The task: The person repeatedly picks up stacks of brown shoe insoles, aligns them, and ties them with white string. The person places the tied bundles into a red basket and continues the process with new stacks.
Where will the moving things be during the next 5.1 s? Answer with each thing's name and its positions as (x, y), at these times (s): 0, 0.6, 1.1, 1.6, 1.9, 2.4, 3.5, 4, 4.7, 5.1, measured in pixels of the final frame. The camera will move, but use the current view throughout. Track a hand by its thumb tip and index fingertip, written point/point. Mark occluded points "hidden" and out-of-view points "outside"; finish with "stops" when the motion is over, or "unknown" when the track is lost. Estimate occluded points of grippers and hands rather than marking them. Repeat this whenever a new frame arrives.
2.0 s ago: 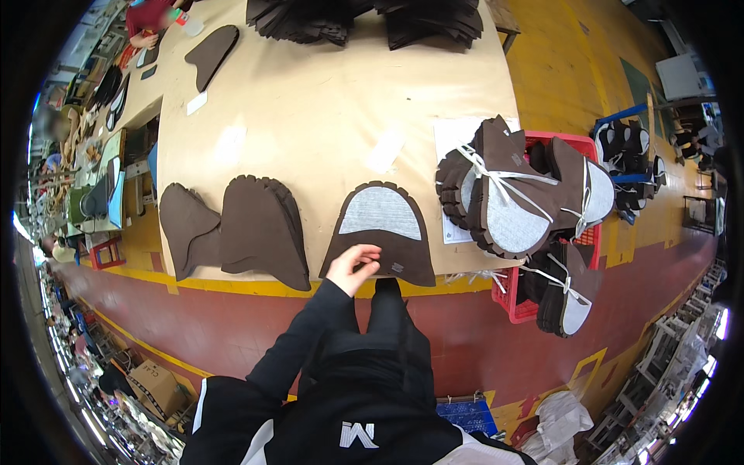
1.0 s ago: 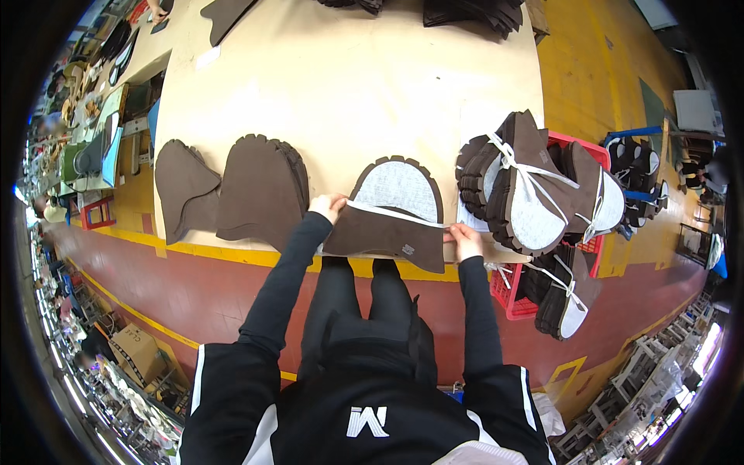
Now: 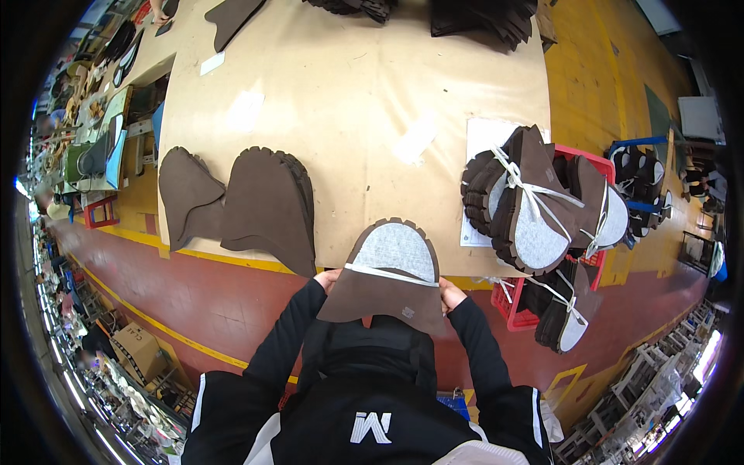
stack of brown shoe pieces with grey toe patch: (387, 277) (400, 262) (389, 213) stops
white string: (391, 274) (403, 222) (321, 256) (378, 245) (419, 236) (399, 210) (359, 198) (363, 200) (360, 205) (359, 212)
left hand: (352, 281)/(359, 281) (335, 224)/(340, 227) (326, 202)/(330, 196) (388, 229)/(394, 214) (379, 221)/(387, 216) (346, 184)/(354, 179) (355, 195)/(358, 194) (353, 170)/(356, 178) (355, 177)/(355, 181) (346, 178)/(348, 181)
right hand: (432, 289)/(420, 278) (464, 237)/(454, 224) (460, 249)/(467, 244) (381, 207)/(389, 217) (335, 219)/(333, 228) (345, 201)/(343, 202) (351, 205)/(349, 212) (353, 224)/(353, 234) (367, 233)/(369, 238) (340, 246)/(348, 254)

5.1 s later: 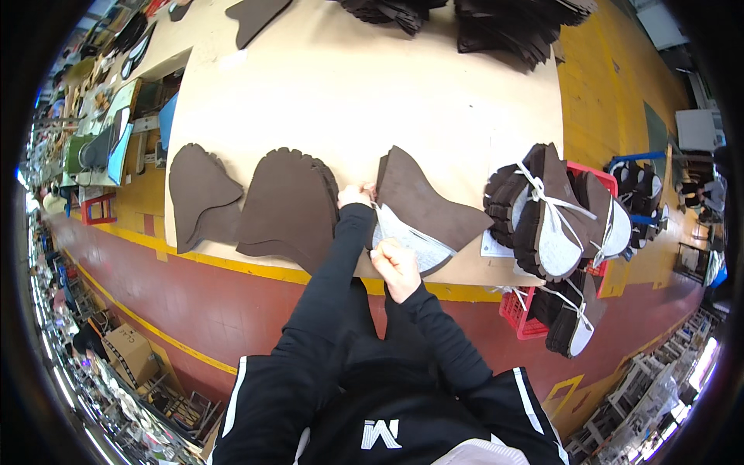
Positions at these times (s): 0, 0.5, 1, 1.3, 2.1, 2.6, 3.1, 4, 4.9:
stack of brown shoe pieces with grey toe patch: (421, 216) (421, 216) (421, 216) (421, 216) (421, 216) (421, 216) (423, 230) (582, 252) (549, 224)
white string: (381, 221) (382, 235) (378, 212) (378, 216) (382, 221) (379, 222) (390, 238) (536, 266) (542, 228)
white paper tag: hidden hidden hidden hidden hidden hidden hidden (481, 165) (447, 155)
left hand: (369, 186)/(369, 189) (373, 201)/(372, 208) (371, 210)/(379, 209) (373, 209)/(380, 212) (382, 221)/(383, 221) (372, 194)/(369, 193) (363, 184)/(366, 195) (541, 198)/(538, 190) (295, 122)/(290, 117)
right hand: (373, 253)/(380, 261) (381, 286)/(389, 293) (366, 158)/(356, 159) (397, 191)/(398, 180) (390, 224)/(389, 218) (392, 239)/(393, 237) (467, 250)/(470, 246) (617, 256)/(600, 256) (451, 168)/(476, 151)

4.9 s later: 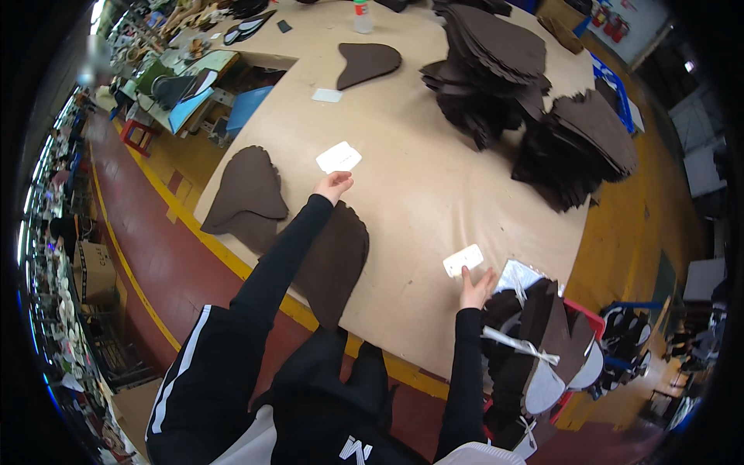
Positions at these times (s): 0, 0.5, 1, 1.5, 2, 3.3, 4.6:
white paper tag: (463, 260) (372, 310) (383, 319) (368, 361) (236, 375) (114, 278) (257, 101)
small bunch of white paper tags: (338, 158) (344, 161) (350, 169) (337, 363) (222, 396) (105, 278) (255, 100)
left hand: (350, 183)/(347, 175) (352, 186)/(331, 161) (356, 182)/(352, 170) (363, 328)/(392, 318) (261, 386)/(269, 370) (134, 269)/(137, 266) (171, 153)/(176, 156)
right hand: (462, 272)/(488, 263) (378, 314)/(382, 300) (398, 316)/(410, 303) (378, 350)/(395, 324) (226, 377)/(212, 352) (121, 281)/(112, 261) (268, 113)/(270, 113)

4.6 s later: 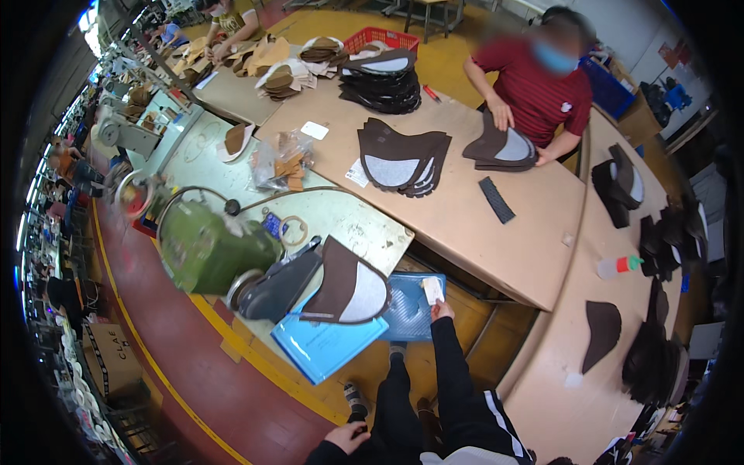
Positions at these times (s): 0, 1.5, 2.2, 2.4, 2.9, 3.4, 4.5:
thick stack of brown scalloped shoe pieces: outside outside outside outside outside (543, 464) outside
left hand: (368, 434)/(363, 423) (313, 435)/(317, 418) unknown
right hand: (437, 298)/(440, 298) (425, 457)/(425, 453) outside outside outside outside/(549, 458) outside

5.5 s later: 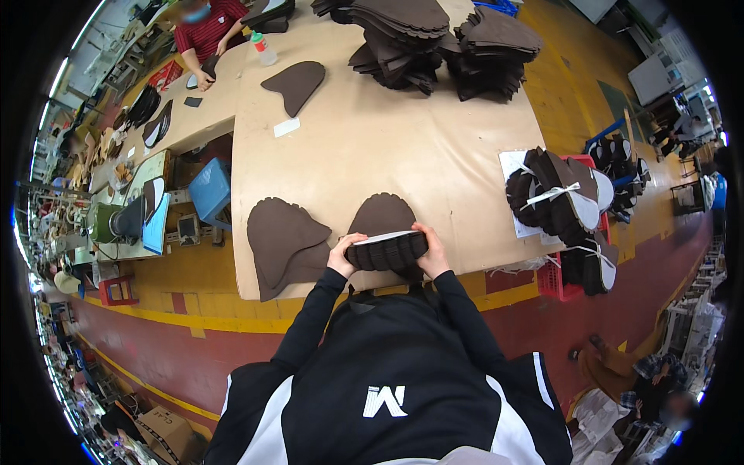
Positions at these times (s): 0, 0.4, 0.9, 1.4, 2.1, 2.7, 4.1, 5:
thick stack of brown scalloped shoe pieces: (386, 251) (388, 249) (387, 256) (438, 246) (409, 251) (388, 245) (386, 231) (382, 237)
thin stack of brown shoe pieces: hidden hidden (386, 236) (380, 214) (353, 245) stops
left hand: (369, 260)/(365, 240) (368, 260)/(364, 239) (368, 263)/(361, 229) (363, 238)/(358, 216) (384, 253)/(391, 212) (374, 253)/(359, 220) (397, 277)/(367, 249) (398, 274)/(363, 254)
right hand: (414, 251)/(419, 224) (416, 254)/(423, 231) (418, 253)/(417, 240) (453, 279)/(467, 267) (434, 282)/(445, 267) (407, 251)/(415, 213) (394, 217)/(393, 197) (403, 220)/(405, 205)

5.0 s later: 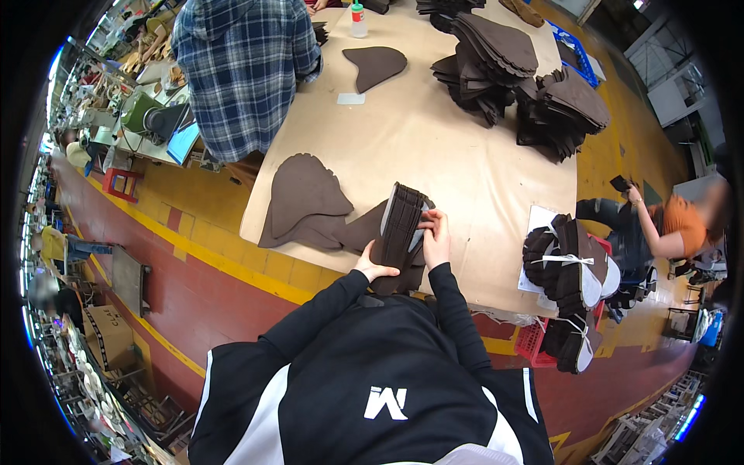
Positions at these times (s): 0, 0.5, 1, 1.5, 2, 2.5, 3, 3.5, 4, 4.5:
left hand: (398, 271)/(372, 240) (397, 268)/(373, 237) (396, 266)/(375, 237) (393, 264)/(373, 237) (390, 261)/(374, 236) (394, 252)/(381, 230) stops
right hand: (425, 223)/(431, 210) (423, 218)/(426, 214) (418, 216)/(422, 213) (417, 222)/(413, 210) (414, 216)/(421, 214) (414, 206)/(420, 207) (407, 207)/(414, 211) (401, 213)/(408, 214) (400, 219)/(406, 214) (390, 223)/(406, 215)

